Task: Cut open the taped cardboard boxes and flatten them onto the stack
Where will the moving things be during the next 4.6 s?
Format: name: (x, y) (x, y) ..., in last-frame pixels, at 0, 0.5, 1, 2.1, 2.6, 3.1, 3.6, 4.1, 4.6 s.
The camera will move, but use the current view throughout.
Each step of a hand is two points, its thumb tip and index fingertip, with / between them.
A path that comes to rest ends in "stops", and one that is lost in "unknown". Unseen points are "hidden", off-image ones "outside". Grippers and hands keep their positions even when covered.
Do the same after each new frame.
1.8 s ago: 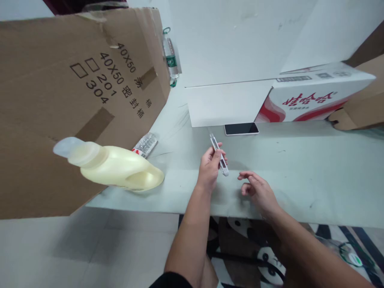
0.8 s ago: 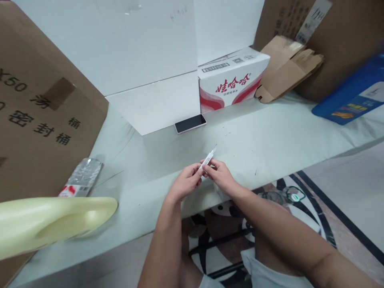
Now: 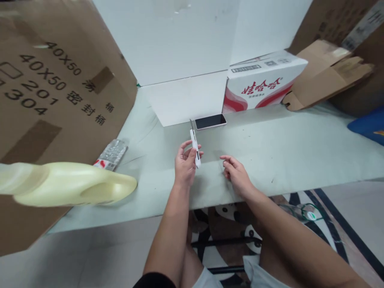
white utility knife: (195, 146) (216, 155) (252, 153) (240, 155) (233, 151) (235, 150) (239, 154) (241, 155) (242, 156)
left hand: (197, 146)/(191, 143) (205, 152)/(215, 151) (182, 148)/(194, 159) (174, 149)/(178, 160) (183, 150)/(195, 150) (189, 150)/(212, 152) (190, 150)/(212, 152) (196, 150)/(215, 147) (196, 152)/(214, 143)
right hand: (222, 162)/(219, 158) (217, 164)/(216, 158) (248, 150)/(247, 154) (235, 154)/(236, 159) (216, 160)/(222, 157) (217, 157)/(221, 156) (225, 155)/(222, 157) (222, 157)/(224, 158) (223, 158)/(225, 161)

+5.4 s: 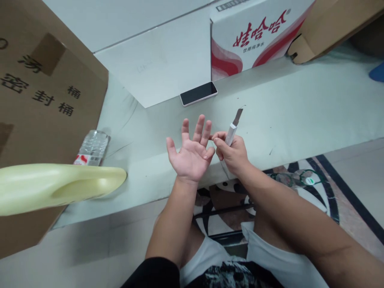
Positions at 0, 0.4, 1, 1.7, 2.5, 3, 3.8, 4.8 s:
white utility knife: (232, 132) (234, 132) (234, 135) (225, 134) (236, 126) (255, 121) (230, 133) (185, 137)
left hand: (167, 133)/(192, 121) (188, 135)/(190, 137) (210, 143)/(210, 142) (199, 140)/(200, 145) (192, 136)/(188, 142) (163, 129)/(151, 118) (190, 141)/(195, 147) (189, 133)/(189, 134)
right hand: (211, 137)/(212, 143) (210, 139)/(208, 142) (210, 140)/(207, 143) (206, 141)/(202, 144) (217, 132)/(215, 136) (236, 128)/(232, 132) (229, 126)/(220, 136) (204, 147)/(205, 138)

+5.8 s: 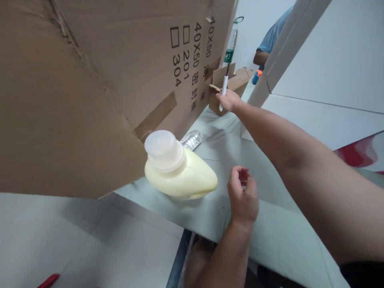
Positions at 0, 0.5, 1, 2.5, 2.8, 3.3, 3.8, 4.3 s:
white utility knife: (224, 88) outside hidden outside outside hidden outside outside
small taped brown cardboard box: (228, 90) (249, 150) (329, 218) (323, 178) (359, 199) outside (311, 191) (348, 216)
left hand: (250, 176)/(248, 172) (264, 202)/(262, 192) (278, 167)/(262, 149) (275, 160)/(271, 161) (317, 200)/(295, 197) (335, 191)/(292, 161) (302, 183)/(304, 166) (352, 221)/(353, 210)
right hand: (214, 93)/(215, 95) (371, 188)/(316, 182) outside outside/(366, 215) outside outside outside outside

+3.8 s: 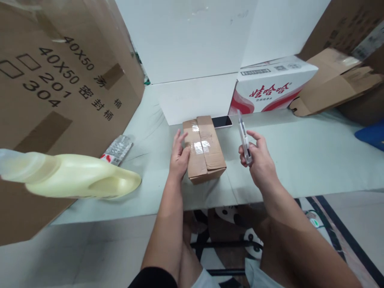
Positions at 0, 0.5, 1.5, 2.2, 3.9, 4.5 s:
white utility knife: (244, 140) (279, 149) (320, 170) (242, 150) stops
small taped brown cardboard box: (203, 149) (220, 154) (217, 152) (202, 139) (201, 138) (357, 109)
left hand: (188, 146)/(188, 134) (211, 157)/(215, 150) (206, 157)/(207, 146) (191, 145)/(188, 141) (172, 136)/(177, 133) (186, 142)/(190, 135)
right hand: (246, 144)/(246, 135) (267, 152)/(266, 138) (303, 157)/(285, 150) (226, 168)/(226, 147) (266, 147)/(273, 135) (338, 154)/(335, 160)

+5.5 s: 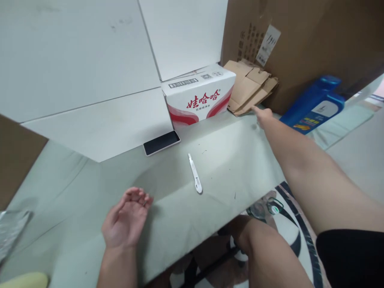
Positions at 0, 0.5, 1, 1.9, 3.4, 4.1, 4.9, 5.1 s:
small taped brown cardboard box: (249, 86) (245, 80) (242, 74) hidden hidden hidden hidden hidden
stack of flattened cardboard boxes: (252, 90) (250, 85) (246, 79) (238, 84) stops
left hand: (124, 198)/(133, 192) (136, 193)/(142, 189) (131, 198)/(139, 193) (100, 212)/(119, 199) (140, 209)/(156, 187) (145, 221)/(141, 197) (132, 211)/(148, 186) unknown

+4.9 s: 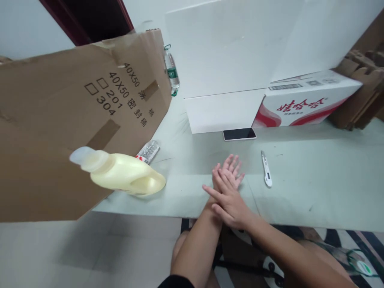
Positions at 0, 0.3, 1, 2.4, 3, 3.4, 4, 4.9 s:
small brown cardboard box with open flaps: hidden hidden hidden (162, 86) (162, 86) (158, 129) (222, 186) (239, 162)
right hand: (213, 197)/(207, 176) (226, 174)/(220, 160) (226, 174)/(223, 160) (213, 186)/(203, 171) (172, 138)/(168, 132) (171, 132)/(168, 133) (279, 201)/(270, 203) (279, 174)/(264, 164)

